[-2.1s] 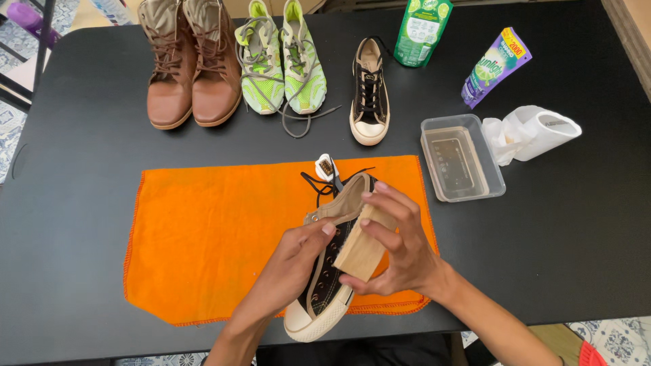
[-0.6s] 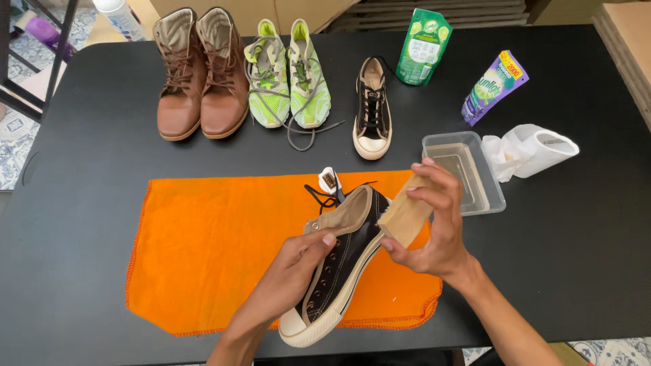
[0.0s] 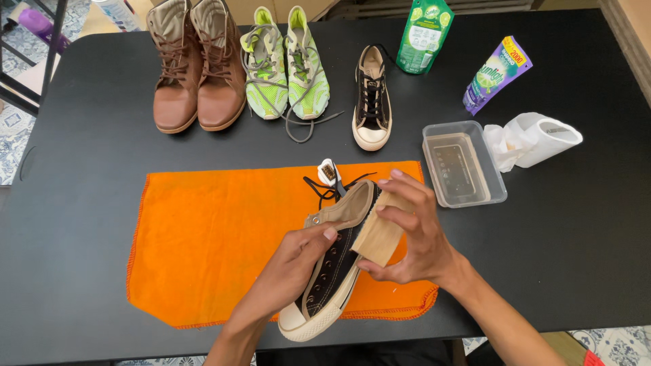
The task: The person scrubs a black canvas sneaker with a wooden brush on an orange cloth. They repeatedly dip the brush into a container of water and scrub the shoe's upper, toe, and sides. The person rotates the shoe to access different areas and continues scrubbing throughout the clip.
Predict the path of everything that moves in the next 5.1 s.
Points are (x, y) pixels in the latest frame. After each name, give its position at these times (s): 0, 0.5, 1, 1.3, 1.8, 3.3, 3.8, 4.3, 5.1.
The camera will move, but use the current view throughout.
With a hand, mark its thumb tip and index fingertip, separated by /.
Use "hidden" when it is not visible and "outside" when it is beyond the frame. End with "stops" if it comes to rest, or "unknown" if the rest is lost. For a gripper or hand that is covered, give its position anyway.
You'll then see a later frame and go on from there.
unlaced black canvas sneaker: (332, 261) (330, 261) (331, 260) (330, 263) (332, 259) (334, 264) (334, 263) (335, 254) (335, 244)
wooden scrub brush: (382, 228) (400, 198) (404, 211) (412, 202) (403, 212) (357, 264) (357, 267) (370, 241) (373, 239)
left hand: (335, 227)/(333, 259) (337, 228)/(365, 225) (335, 229)/(318, 256) (330, 227)/(332, 256) (334, 228)/(326, 257) (344, 230)/(358, 246) (342, 232)/(369, 222) (327, 221)/(355, 212) (324, 218)/(352, 205)
right hand: (357, 265)/(380, 212) (370, 220)/(399, 179) (380, 243)/(402, 190) (384, 227)/(411, 182) (381, 249)/(399, 194) (333, 309)/(352, 253) (329, 309)/(354, 257) (337, 287)/(363, 236) (341, 276)/(372, 225)

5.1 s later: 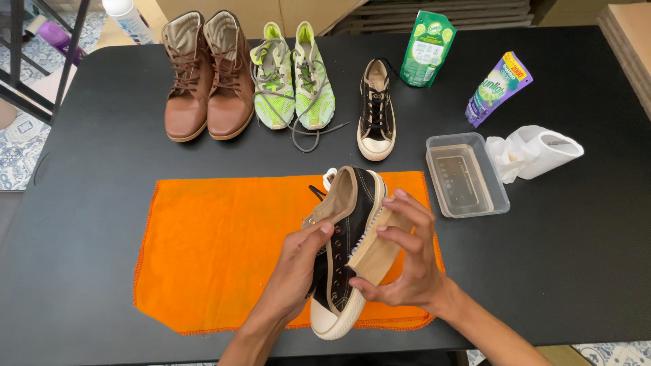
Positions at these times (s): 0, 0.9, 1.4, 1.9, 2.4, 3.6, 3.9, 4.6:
unlaced black canvas sneaker: (343, 250) (343, 247) (343, 248) (348, 246) (344, 261) (340, 264) stops
wooden scrub brush: (379, 245) (349, 296) (354, 277) (337, 316) (384, 251) (366, 269) (418, 211) (396, 231)
left hand: (332, 224)/(360, 212) (340, 230)/(361, 237) (338, 229)/(366, 217) (334, 226)/(346, 243) (339, 230)/(367, 226) (336, 229)/(363, 228) stops
right hand: (348, 281)/(379, 231) (327, 342)/(338, 289) (323, 319)/(350, 274) (340, 365)/(326, 317) (360, 297)/(385, 239) (340, 322)/(362, 264) (390, 240)/(427, 191) (364, 274)/(402, 215)

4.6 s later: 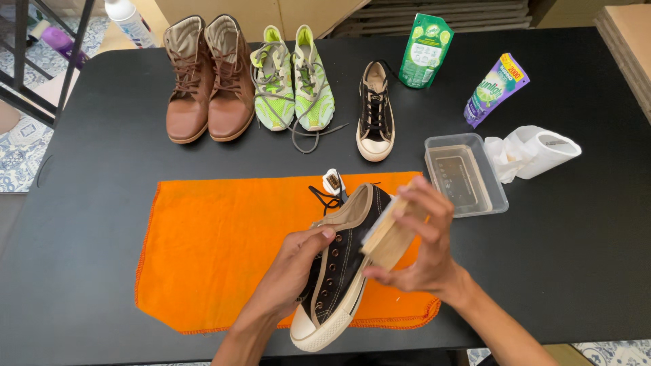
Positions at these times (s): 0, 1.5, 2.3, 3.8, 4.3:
wooden scrub brush: (393, 231) (382, 231) (374, 247) (394, 205) (430, 184)
left hand: (333, 230)/(360, 232) (344, 238)/(346, 263) (342, 237)/(369, 238) (338, 234)/(362, 242) (326, 221)/(338, 244)
right hand: (362, 274)/(398, 215) (353, 271)/(382, 217) (350, 294)/(376, 232) (364, 238)/(390, 196) (488, 166)/(413, 174)

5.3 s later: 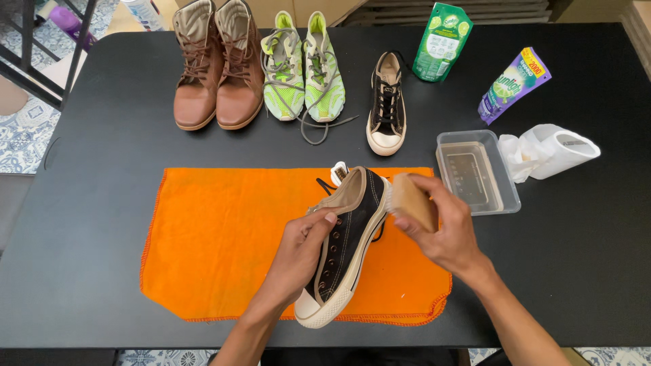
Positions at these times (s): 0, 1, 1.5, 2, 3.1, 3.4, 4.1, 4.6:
unlaced black canvas sneaker: (342, 245) (342, 254) (343, 253) (346, 256) (345, 251) (341, 256) stops
wooden scrub brush: (413, 204) (404, 201) (372, 234) (380, 227) (397, 215) (404, 204) (394, 210) (414, 197)
left hand: (336, 212)/(358, 222) (342, 218)/(365, 213) (338, 218)/(361, 211) (342, 222)/(367, 214) (338, 219)/(362, 220) (337, 222)/(363, 222) (331, 217)/(354, 231) (332, 218)/(350, 236)
right hand: (396, 221)/(408, 182) (392, 212)/(403, 180) (362, 251)/(371, 215) (369, 243)/(381, 209) (386, 229)/(395, 194) (391, 216)/(402, 184) (389, 227)/(392, 189) (406, 210)/(414, 171)

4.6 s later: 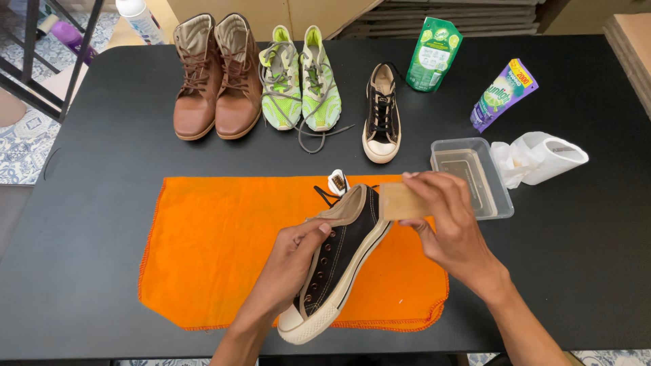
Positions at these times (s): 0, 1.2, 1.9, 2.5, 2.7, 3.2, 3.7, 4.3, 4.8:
unlaced black canvas sneaker: (335, 260) (331, 262) (340, 249) (340, 248) (335, 255) (339, 251) stops
wooden scrub brush: (408, 201) (384, 223) (387, 224) (380, 238) (371, 249) (382, 250) (382, 245) (378, 266) (384, 230)
left hand: (330, 223)/(347, 241) (330, 224)/(351, 238) (328, 217)/(354, 213) (326, 217)/(351, 209) (326, 219)/(351, 212) (326, 218)/(348, 212) (325, 219)/(348, 213) (322, 217)/(346, 211) (325, 219)/(348, 222)
right hand: (401, 214)/(408, 176) (394, 227)/(380, 202) (371, 237)/(392, 205) (365, 262)/(380, 218) (355, 279)/(366, 232) (368, 277)/(376, 231) (367, 270)/(379, 226) (367, 300)/(369, 243) (370, 255)/(383, 210)

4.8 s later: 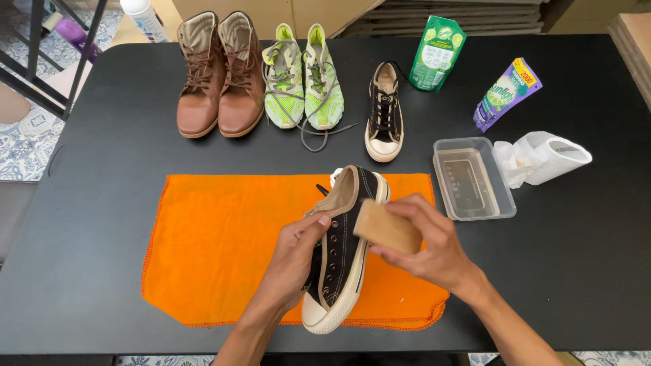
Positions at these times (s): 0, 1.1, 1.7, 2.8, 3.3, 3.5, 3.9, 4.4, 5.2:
wooden scrub brush: (388, 228) (370, 259) (376, 234) (385, 226) (358, 266) (389, 219) (393, 218) (381, 230) (373, 234)
left hand: (329, 217)/(352, 220) (325, 215)/(348, 219) (333, 219)/(360, 219) (324, 214)/(350, 213) (322, 213)/(344, 218) (320, 217)/(339, 211) (325, 215)/(350, 218) (324, 216)/(346, 225) (323, 212)/(347, 208)
right hand: (374, 253)/(387, 208) (356, 287)/(360, 237) (360, 262)/(380, 212) (373, 245)/(384, 204) (356, 289)/(346, 247) (384, 238)/(382, 200) (389, 229)/(391, 198) (382, 238)/(377, 211) (356, 256)/(380, 214)

